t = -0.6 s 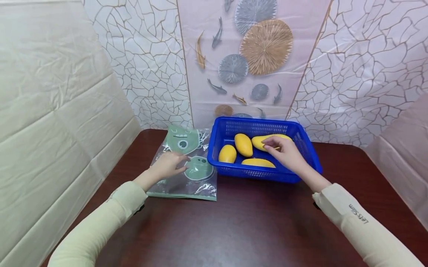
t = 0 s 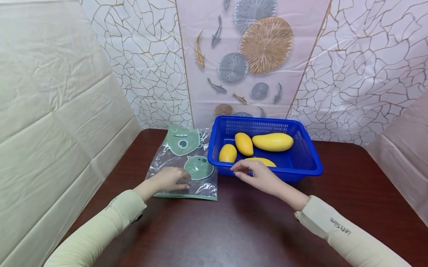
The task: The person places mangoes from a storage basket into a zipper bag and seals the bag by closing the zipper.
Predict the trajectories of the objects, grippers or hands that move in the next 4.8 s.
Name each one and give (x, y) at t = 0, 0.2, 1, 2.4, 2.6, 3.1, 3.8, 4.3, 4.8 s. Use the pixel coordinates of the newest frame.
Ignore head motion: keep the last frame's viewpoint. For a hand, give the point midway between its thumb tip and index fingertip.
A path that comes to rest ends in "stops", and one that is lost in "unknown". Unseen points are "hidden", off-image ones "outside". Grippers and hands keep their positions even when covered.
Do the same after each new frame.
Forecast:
clear zipper bag with green print: (184, 163) (184, 163) (184, 162) (181, 162) (182, 162) (179, 165) (175, 160) stops
left hand: (194, 184) (192, 191) (191, 190) (195, 187) (195, 187) (190, 175) (188, 156) (191, 165) (192, 176)
right hand: (237, 172) (229, 181) (218, 203) (198, 187) (199, 187) (204, 191) (204, 188) (205, 188) (214, 197)

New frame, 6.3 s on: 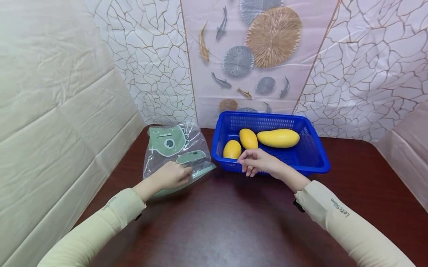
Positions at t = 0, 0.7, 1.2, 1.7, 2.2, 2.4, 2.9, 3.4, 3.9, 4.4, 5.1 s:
large yellow mango: (264, 160) (264, 160) (264, 160) (264, 160) (264, 160) (264, 160) (264, 160) (264, 159) (265, 155) (266, 150) (267, 147)
left hand: (193, 175) (223, 162) (225, 168) (224, 168) (224, 168) (224, 169) (223, 168) (223, 169) (223, 168) stops
right hand: (244, 162) (262, 151) (263, 155) (262, 156) (261, 156) (262, 156) (260, 158) (259, 158) (259, 155) (263, 148) (260, 147)

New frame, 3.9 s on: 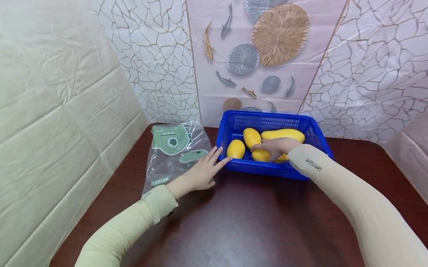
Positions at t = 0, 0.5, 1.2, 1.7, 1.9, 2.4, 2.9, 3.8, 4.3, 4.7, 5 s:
large yellow mango: (269, 155) (270, 151) (272, 147) (267, 147) (267, 148) (268, 145) (270, 139) (269, 139) (270, 136) (261, 139) (250, 147)
left hand: (226, 168) (226, 167) (225, 165) (209, 163) (203, 167) (188, 177) (174, 186) (169, 184) (167, 181) stops
right hand: (263, 155) (267, 148) (264, 147) (262, 146) (263, 147) (265, 143) (267, 137) (269, 138) (272, 134) (263, 136) (250, 145)

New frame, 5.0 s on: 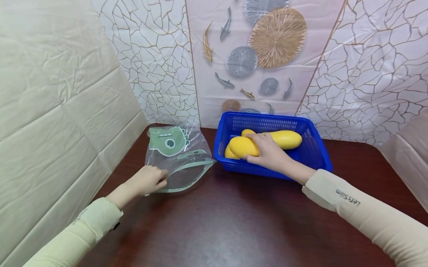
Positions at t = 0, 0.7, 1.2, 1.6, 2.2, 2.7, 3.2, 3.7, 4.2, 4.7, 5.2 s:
large yellow mango: (247, 148) (208, 183) (196, 184) (191, 188) (187, 183) (185, 176) (181, 168) (187, 173) stops
left hand: (168, 179) (169, 179) (172, 181) (173, 183) (173, 183) (172, 182) (172, 182) (172, 182) (172, 184) (173, 186) (173, 189)
right hand: (248, 146) (209, 181) (197, 185) (196, 192) (192, 192) (193, 185) (191, 180) (197, 184) (195, 188) (204, 187) (213, 185)

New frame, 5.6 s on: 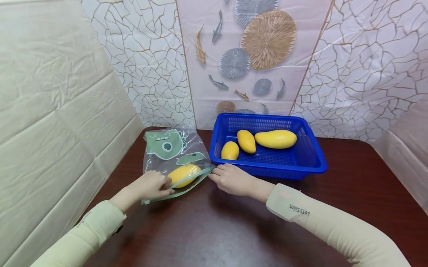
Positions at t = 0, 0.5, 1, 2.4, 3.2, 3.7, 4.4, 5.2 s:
left hand: (173, 190) (187, 176) (208, 162) (232, 164) (232, 169) (231, 169) unknown
right hand: (216, 178) (221, 175) (230, 167) (253, 137) (246, 135) stops

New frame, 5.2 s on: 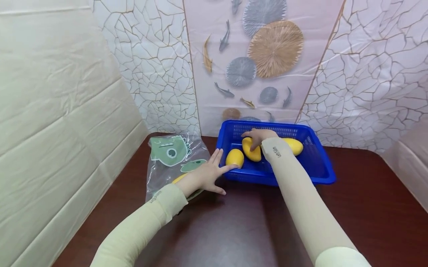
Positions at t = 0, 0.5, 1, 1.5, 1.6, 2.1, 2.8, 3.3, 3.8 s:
small yellow mango: (251, 149) (252, 151) (252, 148) (252, 142) (252, 140) (247, 134) (247, 138) (253, 133) (257, 129)
right hand: (249, 143) (247, 149) (249, 151) (248, 148) (248, 147) (248, 136) (251, 136) (254, 129) (260, 123)

